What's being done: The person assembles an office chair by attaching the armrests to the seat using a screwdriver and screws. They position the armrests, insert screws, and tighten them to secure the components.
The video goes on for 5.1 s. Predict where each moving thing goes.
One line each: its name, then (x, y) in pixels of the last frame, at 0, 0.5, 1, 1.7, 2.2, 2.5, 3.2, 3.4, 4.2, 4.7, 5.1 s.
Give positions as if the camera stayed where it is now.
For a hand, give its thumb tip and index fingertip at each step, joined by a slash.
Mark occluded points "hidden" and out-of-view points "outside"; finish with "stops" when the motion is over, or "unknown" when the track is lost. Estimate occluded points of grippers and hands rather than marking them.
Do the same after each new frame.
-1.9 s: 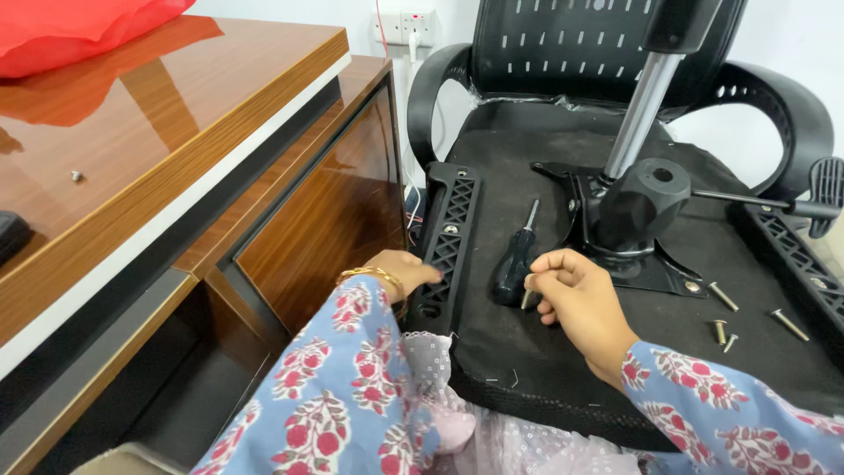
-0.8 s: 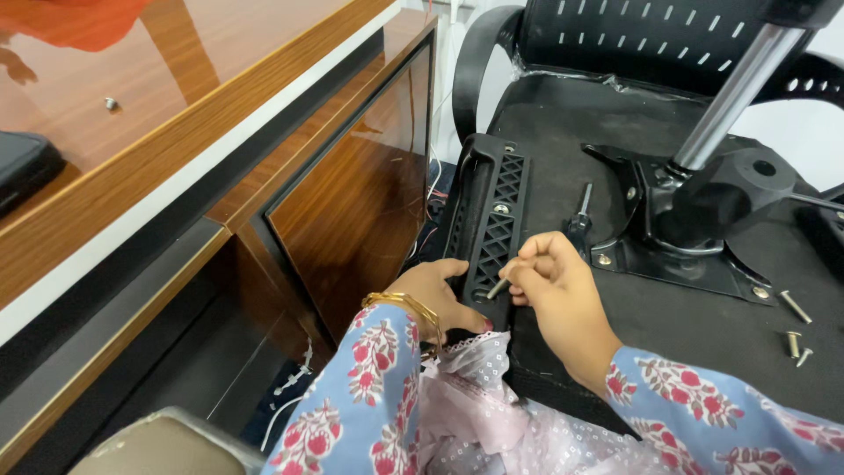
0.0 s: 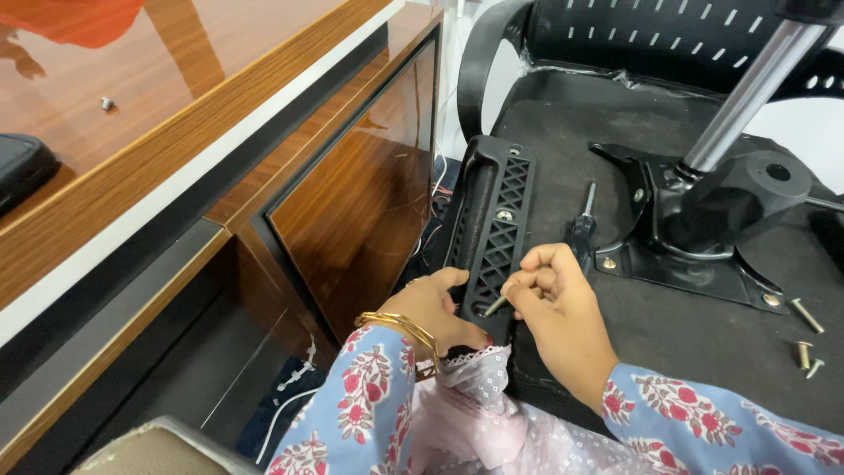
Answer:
black plastic lattice armrest: (501, 231) (497, 230) (471, 219) (441, 209) (431, 197) (472, 191) (507, 237) (497, 242) (487, 234) (484, 231) (490, 218)
long silver screw: (496, 305) (504, 287) (471, 265) (509, 273) hidden hidden hidden (712, 367) (697, 286) (700, 287) (705, 305)
left hand: (484, 348)/(458, 277) (482, 342)/(456, 277) (447, 295)/(434, 256) (446, 251)/(402, 214) (442, 242)/(385, 200) (473, 271)/(419, 212) (508, 319)/(463, 252) (503, 316)/(462, 258) (509, 263)/(466, 211) (518, 239)/(457, 225) (515, 237)/(464, 224)
right hand: (513, 284)/(523, 272) (520, 279)/(529, 274) (490, 251)/(496, 247) (530, 255)/(533, 246) (480, 316)/(456, 309) (557, 295)/(535, 285) (716, 326)/(683, 306) (711, 323)/(687, 305) (728, 281)/(730, 267) (733, 279)/(738, 264) (728, 291)/(727, 276)

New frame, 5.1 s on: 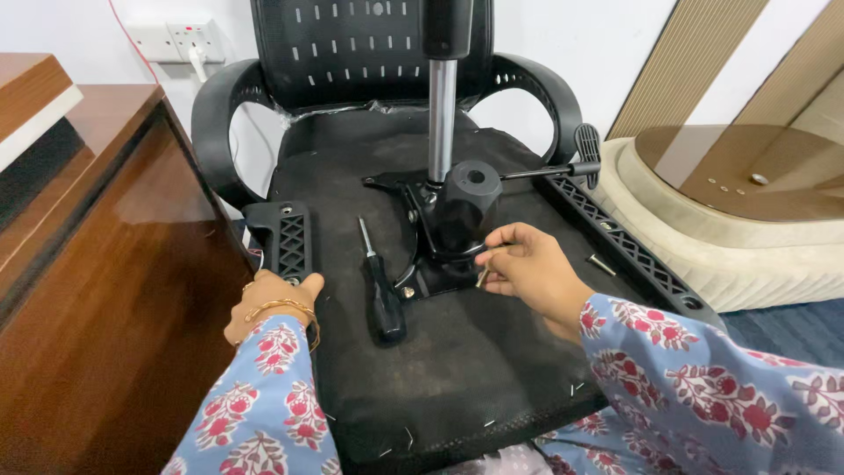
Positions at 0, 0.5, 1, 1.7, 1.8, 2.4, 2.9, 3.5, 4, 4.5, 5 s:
black plastic lattice armrest: (290, 270) (289, 268) (290, 283) (288, 300) (285, 300) (289, 283) (296, 281) (285, 286) (276, 289) (292, 269) (285, 307)
long silver screw: (483, 276) (488, 291) (486, 280) (490, 270) (491, 270) (463, 288) (392, 327) (349, 337) (307, 339) (324, 345) (495, 264)
left hand: (321, 279)/(268, 287) (318, 272)/(265, 277) (321, 278)/(261, 282) (312, 321)/(258, 336) (303, 313)/(260, 321) (295, 298)/(270, 283) (295, 299)/(276, 275) (302, 294)/(291, 275) (296, 299)/(283, 283) (307, 270)/(285, 253) (431, 264)/(417, 242)
right hand: (491, 259)/(488, 245) (492, 270)/(488, 262) (490, 278)/(479, 251) (489, 279)/(482, 246) (490, 278)/(485, 243) (464, 286)/(457, 253) (384, 317)/(387, 292) (344, 320)/(332, 315) (304, 323)/(309, 316) (330, 333)/(328, 322) (503, 251)/(498, 244)

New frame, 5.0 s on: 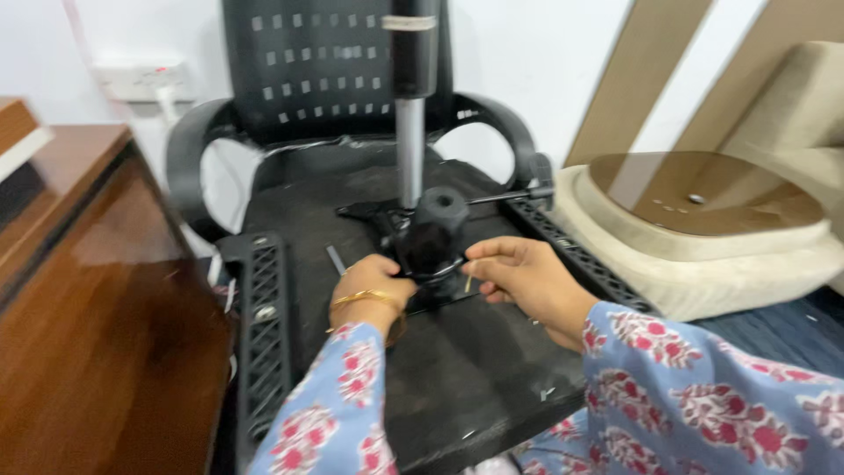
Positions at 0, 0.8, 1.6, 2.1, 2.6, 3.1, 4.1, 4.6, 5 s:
black-handled screwdriver: (340, 267) (403, 294) (441, 283) (449, 321) (397, 324) stops
long silver screw: (468, 281) (516, 285) hidden hidden hidden (534, 313) (539, 283) (535, 284) (532, 285)
left hand: (409, 287)/(395, 267) (386, 265)/(385, 264) (376, 250)/(390, 250) (407, 264)/(361, 290) (429, 271)/(405, 263) (523, 278)/(512, 279) (520, 310)/(503, 296) (508, 293)/(506, 291) (497, 298)/(502, 293)
right hand: (474, 268)/(469, 262) (513, 261)/(498, 264) (479, 296)/(482, 315) (469, 341)/(488, 339) (502, 292)/(490, 289) (528, 270)/(515, 274) (533, 271)/(526, 273) (530, 270)/(526, 274) (535, 273)/(527, 266)

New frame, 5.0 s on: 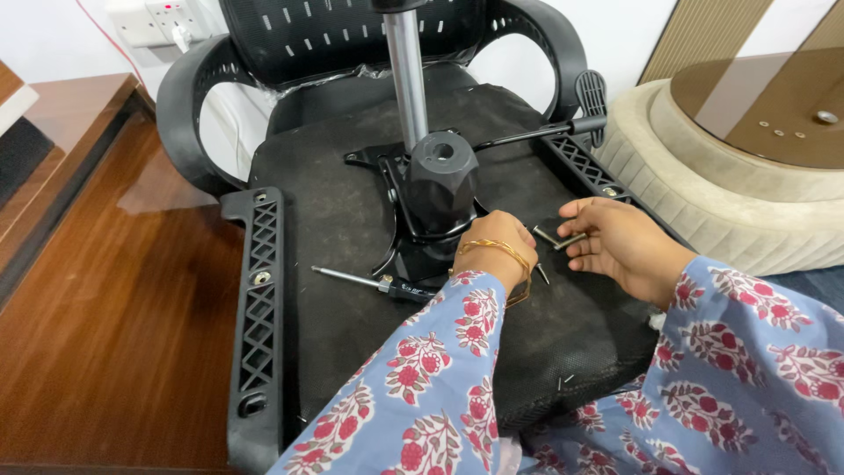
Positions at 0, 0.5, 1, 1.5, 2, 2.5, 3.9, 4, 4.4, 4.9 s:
black plastic lattice armrest: (260, 298) (260, 298) (260, 298) (260, 298) (260, 298) (260, 298) (273, 287) (274, 285) (260, 294) (267, 288)
long silver screw: (570, 241) (558, 235) (551, 235) (548, 252) stops
long silver screw: (545, 236) (545, 236) (550, 228) (555, 219) (551, 215) (541, 199) (404, 254) (391, 270) (330, 341) (325, 351)
left hand: (525, 255)/(532, 248) (528, 248)/(530, 235) (538, 243)/(533, 229) (521, 251)/(528, 244) (544, 226)/(524, 216) (548, 203)/(538, 199) (306, 287)/(260, 297) (295, 284)/(257, 301) (274, 341)/(249, 338) (276, 345)/(261, 340)
right hand: (576, 225)/(566, 217) (579, 226)/(569, 209) (571, 226)/(564, 206) (563, 235)/(563, 214) (568, 223)/(563, 207) (541, 218)/(529, 220) (403, 260)/(393, 268) (394, 268)/(388, 273) (299, 374)/(312, 371) (302, 409)/(318, 384)

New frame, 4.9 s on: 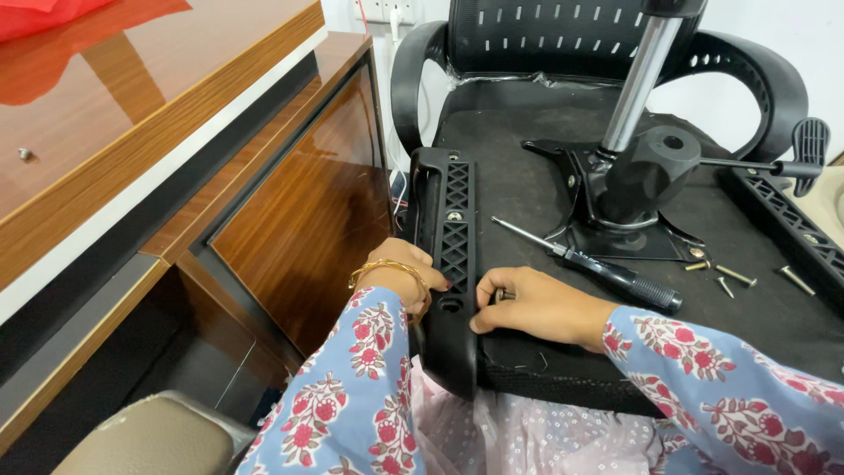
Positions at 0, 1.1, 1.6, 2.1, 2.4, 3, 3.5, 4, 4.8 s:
black plastic lattice armrest: (454, 234) (432, 231) (442, 239) (449, 237) (448, 234) (448, 228) stops
long silver screw: (500, 294) (481, 293) (489, 281) (491, 282) (488, 281) (452, 298) (444, 296) (435, 294) (435, 290)
left hand: (441, 283)/(425, 277) (454, 263)/(403, 257) (441, 269)/(418, 268) (445, 270)/(421, 256) (441, 268)/(419, 254) (429, 246)/(428, 241) (422, 245)/(431, 245) (426, 253)/(431, 257) (424, 268)/(442, 260)
right hand: (478, 329)/(486, 319) (466, 328)/(473, 302) (463, 297)/(472, 299) (460, 301)/(478, 295) (460, 297)/(478, 292) (441, 286)/(436, 282) (433, 289)/(441, 279) (443, 297)/(438, 289) (441, 302)/(431, 293)

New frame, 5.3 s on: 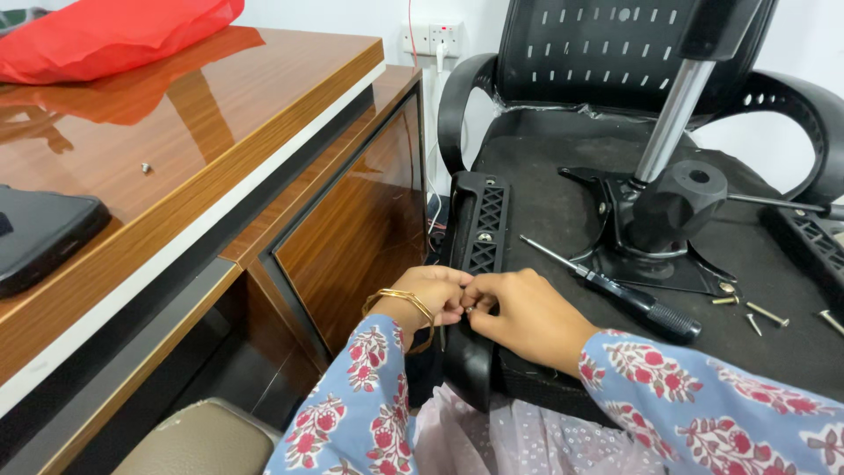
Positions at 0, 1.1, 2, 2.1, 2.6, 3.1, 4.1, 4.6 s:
long silver screw: (470, 309) (463, 308) hidden hidden hidden hidden (468, 318) (476, 292)
left hand: (455, 301)/(471, 284) (462, 308)/(472, 289) (453, 319)/(451, 305) (453, 318)/(451, 305) (455, 315)/(453, 303) (455, 311)/(455, 301) (453, 308)/(449, 290) (480, 310)/(483, 302)
right hand: (477, 317)/(470, 306) (469, 323)/(468, 310) (471, 328)/(471, 318) (471, 328)/(474, 322) (464, 324)/(478, 320) (472, 319)/(459, 311) (473, 315)/(484, 309) (481, 298)/(480, 283)

